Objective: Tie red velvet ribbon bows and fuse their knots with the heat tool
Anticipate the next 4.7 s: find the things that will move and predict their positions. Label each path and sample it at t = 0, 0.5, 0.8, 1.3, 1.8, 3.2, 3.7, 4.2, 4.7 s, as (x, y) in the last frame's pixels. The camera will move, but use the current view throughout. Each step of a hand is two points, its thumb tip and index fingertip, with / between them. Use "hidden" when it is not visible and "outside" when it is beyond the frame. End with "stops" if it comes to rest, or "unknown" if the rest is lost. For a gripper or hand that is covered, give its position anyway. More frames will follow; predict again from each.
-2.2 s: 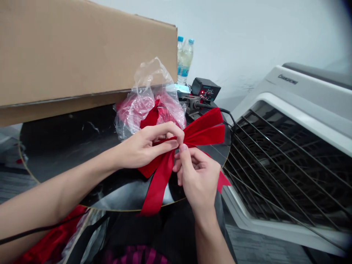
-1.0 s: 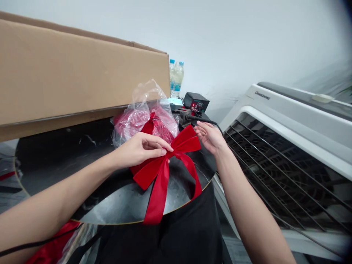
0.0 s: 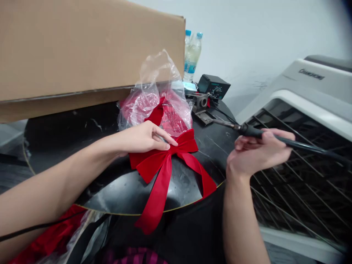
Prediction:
black soldering iron heat tool: (259, 133) (222, 161) (212, 158) (210, 157) (209, 156) (207, 160) (207, 160) hidden (250, 93)
right hand: (264, 133)/(265, 135) (225, 154)/(229, 156) (216, 151)/(219, 152) (210, 151)/(215, 152) (206, 151)/(212, 150) (204, 156)/(208, 155) (200, 156)/(207, 155) (272, 132)/(275, 135) (236, 98)/(243, 102)

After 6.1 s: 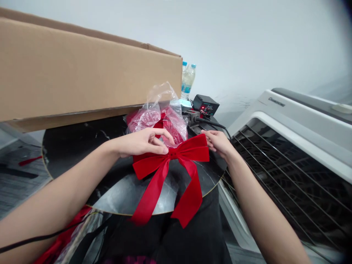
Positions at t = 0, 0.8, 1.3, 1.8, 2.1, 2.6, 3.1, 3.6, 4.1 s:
red velvet bow with long tails: (173, 153) (147, 153) (133, 172) (146, 151) (143, 132) (140, 125) (136, 128) (91, 144) outside
left hand: (169, 153)/(170, 146) (139, 152)/(145, 143) (111, 184)/(122, 169) unknown
right hand: (201, 130)/(200, 136) (220, 209)/(209, 200) (153, 193)/(154, 178) (158, 159)/(148, 146) (160, 136)/(155, 109) (163, 121)/(167, 116) (159, 120)/(163, 116) (125, 131)/(128, 124) outside

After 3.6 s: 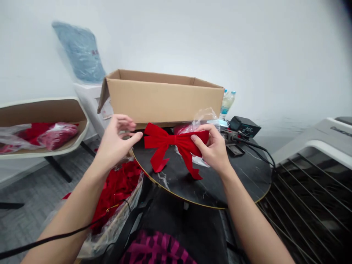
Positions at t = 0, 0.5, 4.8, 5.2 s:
red velvet bow with long tails: (173, 140) (128, 150) hidden hidden
left hand: (148, 135)/(138, 126) (127, 152)/(127, 147) unknown
right hand: (192, 136)/(194, 133) (122, 169)/(114, 172) (162, 97)/(173, 85) (160, 92)/(169, 82)

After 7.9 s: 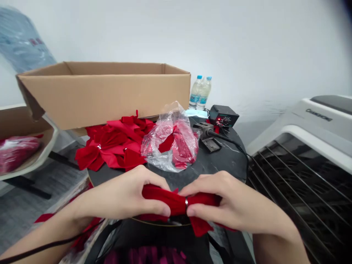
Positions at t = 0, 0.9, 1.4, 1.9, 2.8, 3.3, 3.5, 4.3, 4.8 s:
red velvet bow with silver tie: (186, 202) (181, 167) (179, 172) (179, 172) (179, 172) (179, 172) (179, 172) (179, 172) (183, 171)
short red velvet ribbon strip: hidden (187, 123) (194, 167) (178, 154) (179, 156) (178, 159) (178, 159) (180, 164) (192, 186)
left hand: (171, 217)/(169, 210) (169, 165)/(173, 156) (178, 162)/(184, 145) (176, 156)/(177, 154) (177, 158)/(179, 152) (177, 160)/(180, 150) (176, 159)/(179, 149) (180, 164)/(185, 163) (184, 175)/(188, 160)
right hand: (192, 216)/(182, 205) (186, 119)/(185, 119) (198, 170)/(195, 169) (180, 166)/(178, 157) (179, 160)/(175, 152) (178, 166)/(173, 160) (179, 165)/(178, 160) (185, 166)/(183, 168) (197, 186)/(195, 188)

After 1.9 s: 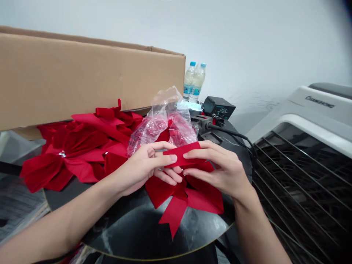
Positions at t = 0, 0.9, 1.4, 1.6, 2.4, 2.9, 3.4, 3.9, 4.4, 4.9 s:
red velvet bow with silver tie: (183, 178) (183, 178) (183, 178) (183, 178) (183, 178) (188, 175) (187, 186) (191, 181) (190, 179) (194, 174)
short red velvet ribbon strip: (183, 155) (184, 158) (183, 162) (183, 161) (186, 168) (201, 194) (236, 188) (231, 169) (189, 176) (194, 174)
left hand: (181, 158)/(179, 155) (182, 161)/(184, 152) (182, 164)/(183, 149) (180, 163)/(182, 148) (186, 169)/(192, 166) (190, 181)/(192, 161) (199, 205)/(203, 181) (192, 171)/(199, 187) (197, 177)/(187, 174) (195, 174)/(194, 183)
right hand: (186, 172)/(184, 159) (185, 163)/(178, 152) (185, 172)/(176, 163) (186, 170)/(182, 163) (192, 171)/(190, 173) (208, 194)/(205, 195) (244, 195)/(245, 199) (243, 173)/(243, 176) (191, 182)/(188, 186) (195, 181)/(191, 181)

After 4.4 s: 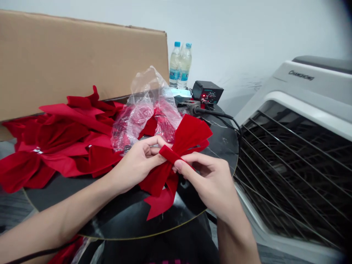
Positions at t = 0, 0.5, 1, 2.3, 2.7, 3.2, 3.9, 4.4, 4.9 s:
red velvet bow with silver tie: (173, 160) (177, 154) (176, 153) (175, 155) (174, 155) (176, 163) (180, 163) (179, 163) (176, 167)
short red velvet ribbon strip: (173, 157) (177, 155) (177, 153) (176, 155) (175, 156) (179, 166) (184, 165) (186, 168) (186, 171)
left hand: (178, 156)/(170, 155) (178, 154)/(177, 163) (174, 153)/(171, 147) (173, 151)/(171, 147) (176, 155)/(169, 150) (174, 156)/(166, 148) (182, 172)/(182, 163) (178, 167)/(174, 160) (180, 165)/(176, 173)
right hand: (174, 163)/(173, 167) (178, 161)/(176, 162) (181, 161)/(180, 160) (177, 162)/(181, 167) (177, 164)/(181, 171) (180, 170)/(187, 174) (186, 169)/(190, 172) (186, 172)/(188, 173) (195, 187)/(184, 191)

